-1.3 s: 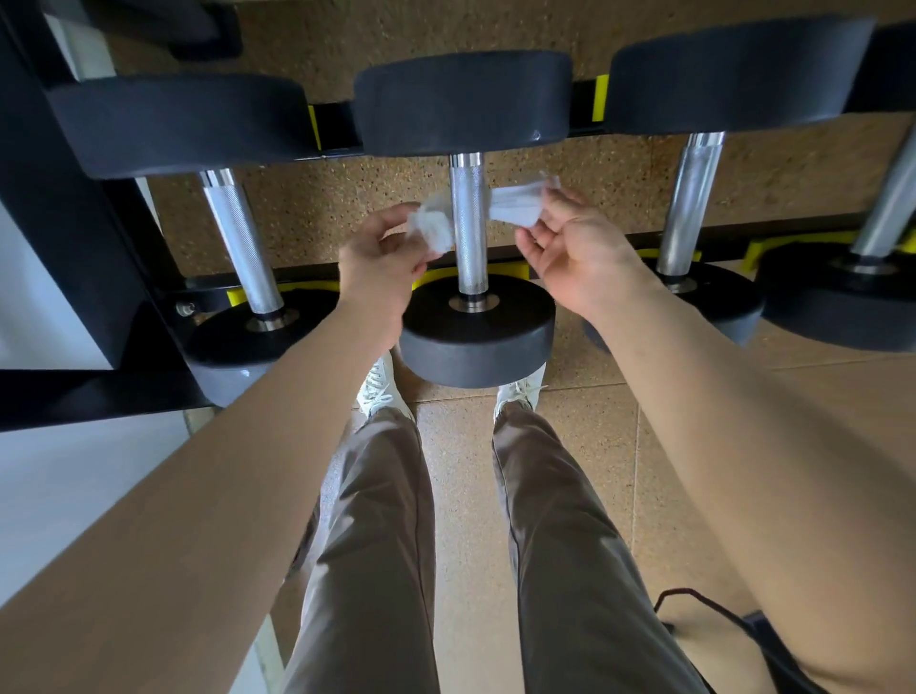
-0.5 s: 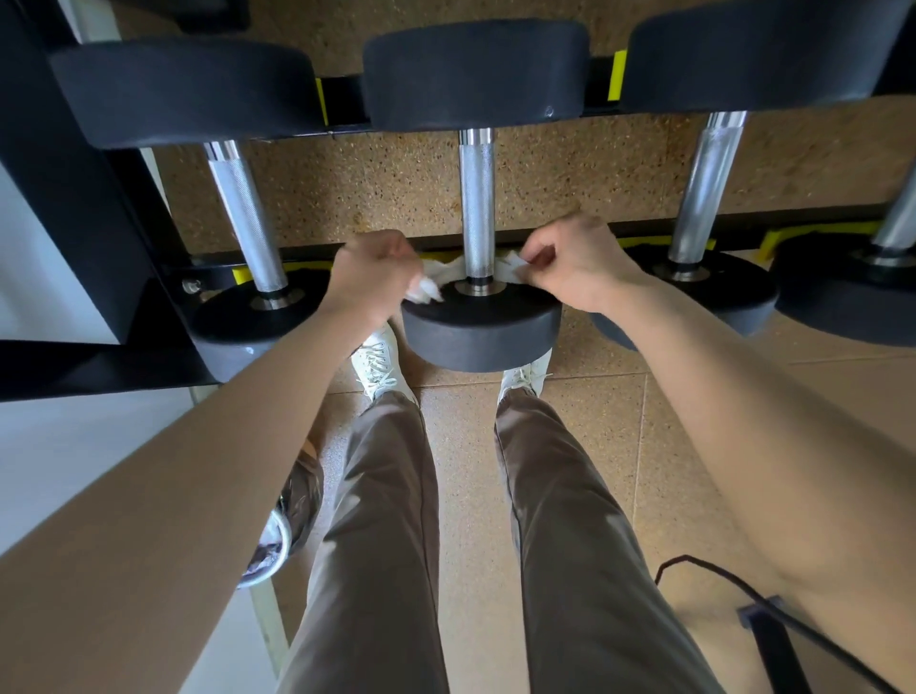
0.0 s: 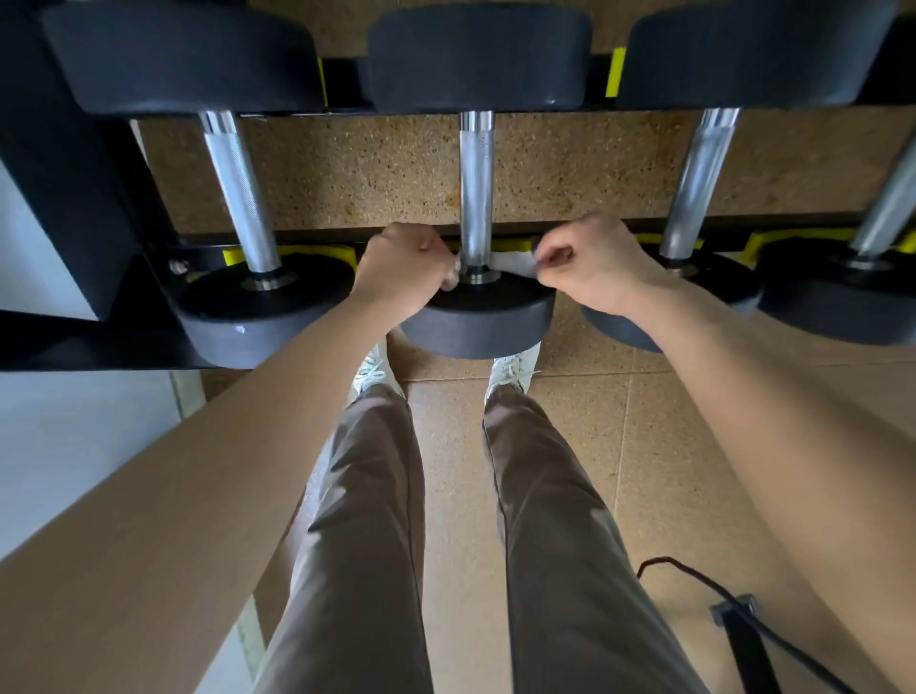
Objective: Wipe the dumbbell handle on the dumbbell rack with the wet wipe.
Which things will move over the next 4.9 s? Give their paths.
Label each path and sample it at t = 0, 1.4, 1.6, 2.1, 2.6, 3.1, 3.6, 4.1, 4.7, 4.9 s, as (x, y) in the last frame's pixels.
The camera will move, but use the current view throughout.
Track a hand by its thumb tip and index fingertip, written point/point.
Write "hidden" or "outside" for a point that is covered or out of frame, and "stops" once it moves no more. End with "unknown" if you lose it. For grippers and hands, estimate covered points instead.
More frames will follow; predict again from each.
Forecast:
white wet wipe: (502, 263) (207, 236) (205, 243) (218, 188) (210, 175) (234, 191) (245, 180) (297, 194) (257, 203) (251, 212)
left hand: (441, 269)/(449, 276) (191, 236)/(186, 199) (166, 229)/(204, 211) (203, 190)/(185, 175) (224, 180)/(199, 179) (251, 230)/(227, 215) (211, 248)/(212, 215) (227, 257)/(238, 216) (252, 255)/(227, 189) (254, 255)/(234, 210)
right hand: (539, 275)/(530, 269) (231, 252)/(236, 233) (223, 236)/(226, 226) (285, 248)/(278, 223) (292, 253)/(271, 229) (254, 237)/(247, 213) (251, 160)/(248, 142) (296, 206)/(298, 196) (240, 241)/(258, 205) (246, 185)/(247, 183)

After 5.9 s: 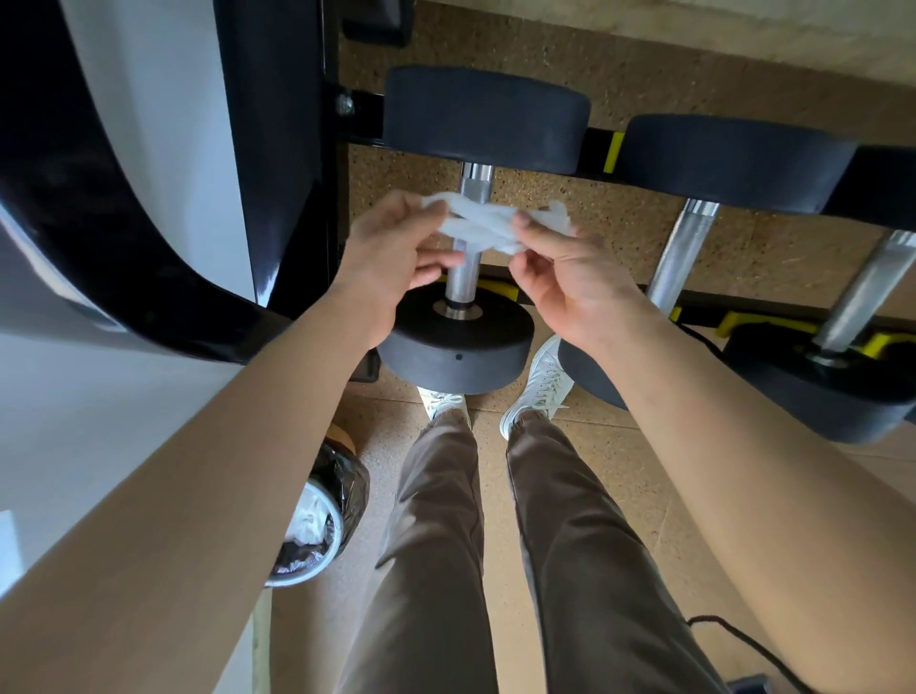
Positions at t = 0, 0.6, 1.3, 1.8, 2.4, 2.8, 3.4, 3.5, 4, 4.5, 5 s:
white wet wipe: (490, 223) (485, 183) (478, 284) (488, 304) (373, 210) (447, 211) (454, 173) (504, 181) (504, 197) (500, 241) (482, 292)
left hand: (440, 211)/(443, 219) (433, 183)/(428, 179) (429, 279)/(434, 269) (442, 303)/(439, 297) (316, 205)/(323, 184) (421, 209)/(448, 208) (416, 171)/(425, 172) (452, 176)/(456, 182) (444, 204)/(447, 199) (440, 245)/(439, 245) (423, 287)/(425, 298)
right hand: (513, 219)/(510, 215) (515, 186)/(523, 191) (513, 284)/(529, 279) (530, 293)/(537, 287) (511, 266)/(508, 251) (512, 191)/(476, 203) (507, 207)/(494, 183) (535, 193)/(528, 179) (541, 207)/(535, 189) (541, 252)/(536, 243) (515, 301)/(511, 298)

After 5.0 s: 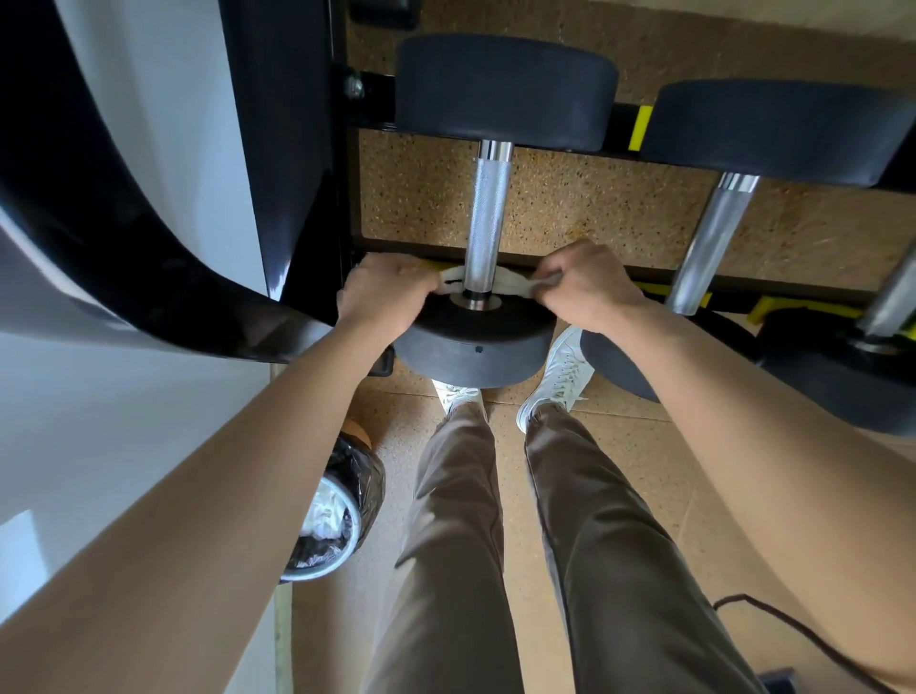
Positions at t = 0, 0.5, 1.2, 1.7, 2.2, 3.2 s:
white wet wipe: (499, 280) (448, 290) (502, 240) (514, 196) (496, 225) (597, 367)
left hand: (439, 277)/(441, 288) (440, 280)/(450, 299) (500, 266)/(483, 273) (457, 289)/(469, 252) (448, 280)/(465, 248) (465, 332)/(485, 300)
right hand: (534, 290)/(530, 286) (512, 283)/(500, 281) (496, 252)/(500, 229) (497, 207)/(499, 205) (495, 235)/(501, 229) (628, 364)/(623, 350)

